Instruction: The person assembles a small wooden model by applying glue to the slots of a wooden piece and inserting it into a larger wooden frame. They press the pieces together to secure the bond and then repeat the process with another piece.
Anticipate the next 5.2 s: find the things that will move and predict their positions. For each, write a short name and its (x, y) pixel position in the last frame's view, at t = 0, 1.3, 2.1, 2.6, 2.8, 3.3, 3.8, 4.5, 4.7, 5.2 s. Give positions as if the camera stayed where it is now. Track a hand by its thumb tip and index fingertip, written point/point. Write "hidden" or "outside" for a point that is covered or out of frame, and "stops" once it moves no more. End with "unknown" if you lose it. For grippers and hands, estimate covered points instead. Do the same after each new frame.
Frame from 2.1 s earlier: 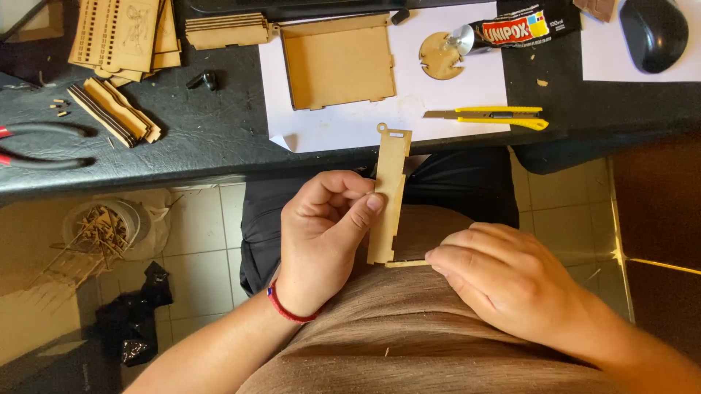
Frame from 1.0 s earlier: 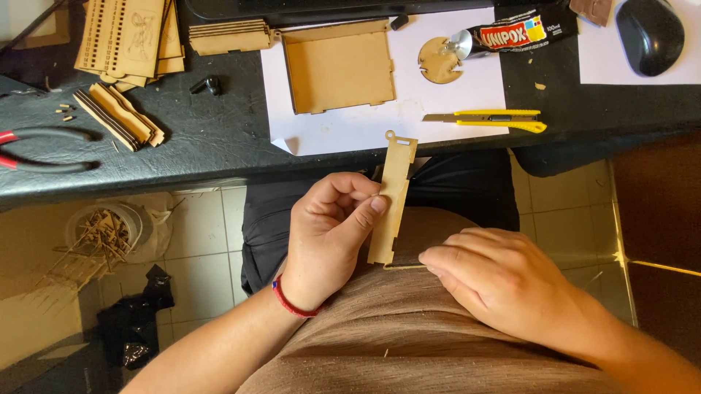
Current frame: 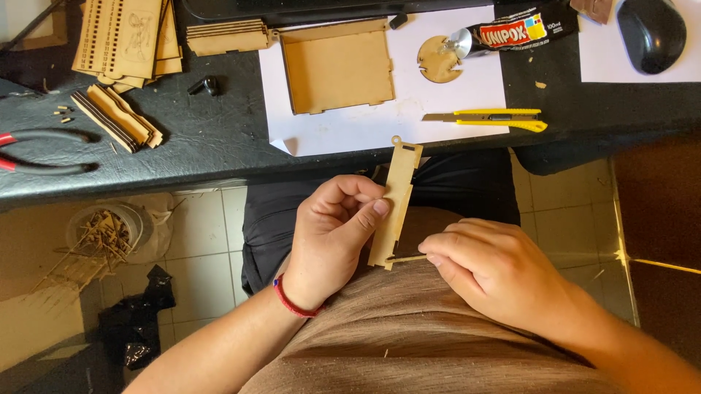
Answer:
thin wooden glue applicator stick: (411, 258) (412, 248) (412, 253) (420, 243) (425, 233) (424, 235) (428, 225) (431, 219) (438, 210) (430, 216)
left hand: (385, 203)/(381, 198) (384, 202)/(382, 195) (376, 195)/(371, 188) (382, 202)/(378, 196) (383, 205)/(379, 199) (384, 207)/(381, 204) (374, 202)/(374, 195) (382, 211)/(383, 206) (382, 213)/(383, 208) (381, 214)/(382, 215)
right hand: (433, 252)/(426, 249) (433, 243)/(428, 238) (438, 252)/(429, 244) (443, 241)/(439, 235) (447, 233)/(443, 228) (449, 235)/(442, 230) (456, 224)/(439, 227) (457, 215)/(442, 219) (466, 215)/(453, 213) (456, 218)/(453, 214)

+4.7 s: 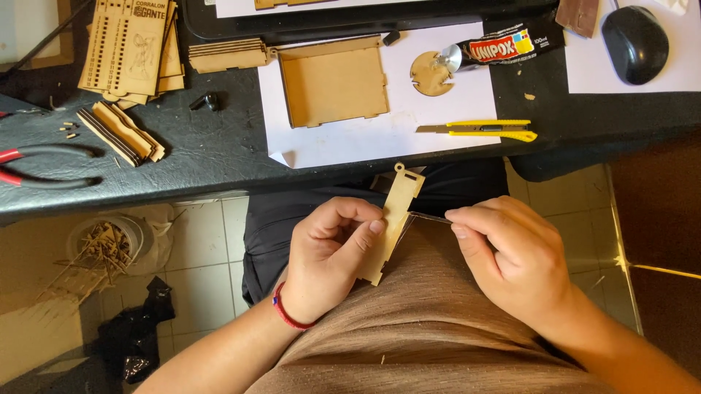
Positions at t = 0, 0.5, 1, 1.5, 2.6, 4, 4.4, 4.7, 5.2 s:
slotted wooden side strip with eyelet: (391, 227) (391, 226) (391, 225) (391, 225) (392, 226) (435, 172) (430, 173) (413, 166) (395, 196)
thin wooden glue applicator stick: (433, 218) (425, 223) (432, 217) (412, 226) (422, 238) (445, 69) (465, 51) (508, 16) (443, 81)
left hand: (379, 221)/(379, 217) (377, 223)/(379, 224) (379, 221)/(380, 222) (386, 213)/(387, 209) (380, 228)/(375, 227) (433, 151)/(414, 98) (430, 153)/(432, 109) (410, 149)/(419, 111) (394, 181)/(401, 143)
right hand: (460, 222)/(447, 220) (451, 226)/(447, 222) (457, 224)/(454, 218) (433, 229)/(428, 224) (458, 246)/(443, 241) (462, 78)/(458, 70) (489, 58)/(486, 50) (534, 25)/(535, 16) (461, 92)/(457, 82)

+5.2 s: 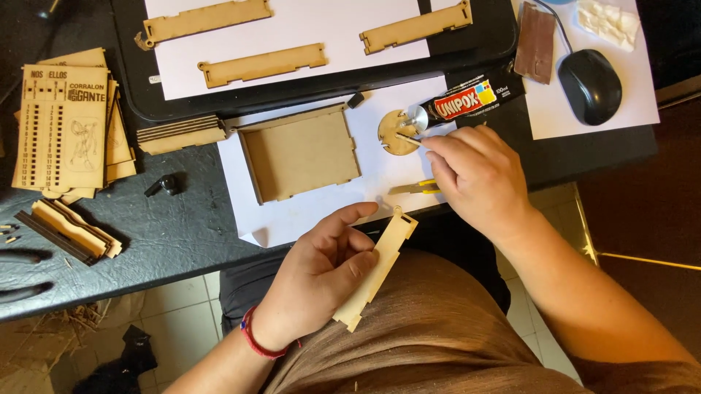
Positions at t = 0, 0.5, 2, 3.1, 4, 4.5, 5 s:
slotted wooden side strip with eyelet: (376, 270) (375, 263) (387, 303) (398, 324) (321, 280) (302, 241) (319, 204)
thin wooden glue applicator stick: (412, 140) (434, 121) (426, 313) (464, 283) (417, 146) (438, 152) (438, 152)
left hand: (373, 256)/(376, 211) (369, 250)/(373, 208) (376, 303)/(374, 264) (386, 322)/(392, 292) (302, 295)/(306, 270) (287, 253)/(289, 247) (309, 224)/(310, 216)
right hand: (431, 150)/(426, 142) (461, 134)/(455, 127) (455, 313)/(451, 307) (504, 291)/(488, 277) (443, 150)/(436, 153) (358, 277)/(369, 260) (360, 200)/(365, 204)

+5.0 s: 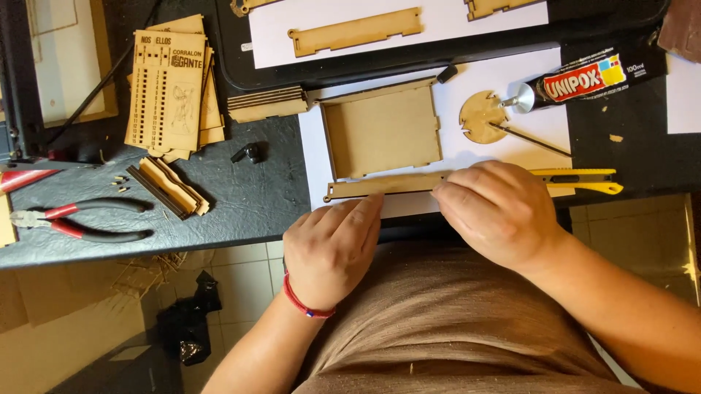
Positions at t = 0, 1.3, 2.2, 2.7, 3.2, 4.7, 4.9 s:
slotted wooden side strip with eyelet: (389, 186) (395, 176) (389, 175) (390, 177) (389, 176) (351, 176) (354, 182)
left hand: (377, 205)/(379, 197) (348, 194)/(336, 159) (355, 185)/(342, 148) (356, 185)/(341, 147) (353, 180)/(342, 150) (338, 178)/(342, 154) (342, 181)/(344, 156)
right hand: (432, 186)/(438, 191) (452, 173)/(450, 176) (449, 174)/(445, 167) (444, 175)/(449, 174) (430, 170)/(449, 176) (371, 160)/(379, 185) (376, 171)/(388, 191)

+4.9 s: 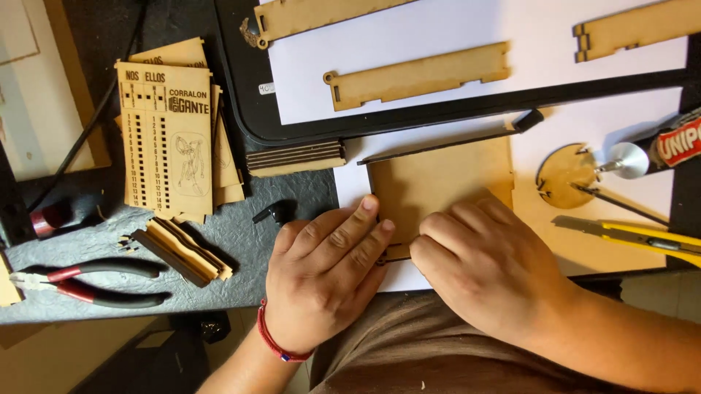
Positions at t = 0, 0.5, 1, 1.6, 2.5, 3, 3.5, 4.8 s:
slotted wooden side strip with eyelet: (401, 253) (454, 270) (442, 231) (444, 233) (470, 232) hidden hidden (589, 208)
partly assembled wooden box frame: (441, 188) (458, 219) (423, 232) (426, 233) (472, 244) hidden hidden (578, 219)
left hand: (387, 252)/(390, 225) (424, 283)/(428, 236) (430, 262)/(418, 211) (432, 263)/(424, 213) (433, 262)/(412, 219) unknown
right hand: (426, 238)/(441, 263) (449, 279)/(448, 256) (428, 209)/(480, 212) (436, 206)/(487, 212) (459, 194)/(496, 203) (555, 159)/(552, 179) (487, 182)/(502, 155) (547, 216)/(640, 175)

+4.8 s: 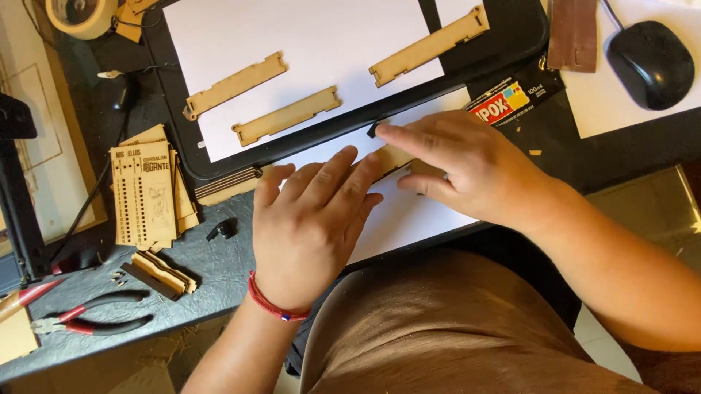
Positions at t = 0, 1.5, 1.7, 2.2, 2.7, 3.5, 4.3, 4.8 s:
slotted wooden side strip with eyelet: (389, 162) (377, 203) (381, 216) (390, 228) (361, 194) hidden (329, 203) (362, 239)
partly assembled wooden box frame: (386, 171) (369, 192) (375, 204) (365, 195) (360, 203) (365, 194) (332, 211) (347, 204)
left hand: (379, 185)/(379, 154) (367, 215)/(367, 174) (369, 233)/(369, 182) (378, 245)/(375, 197) (357, 211)/(345, 189) (356, 183)/(351, 151) (291, 236)/(267, 201) (332, 266)/(270, 197)
right hand: (397, 183)/(384, 131) (360, 224)/(386, 184) (361, 235)/(391, 189) (374, 248)/(394, 199) (395, 232)/(379, 150) (367, 171)/(365, 177) (372, 175)/(374, 182) (399, 224)/(396, 218)

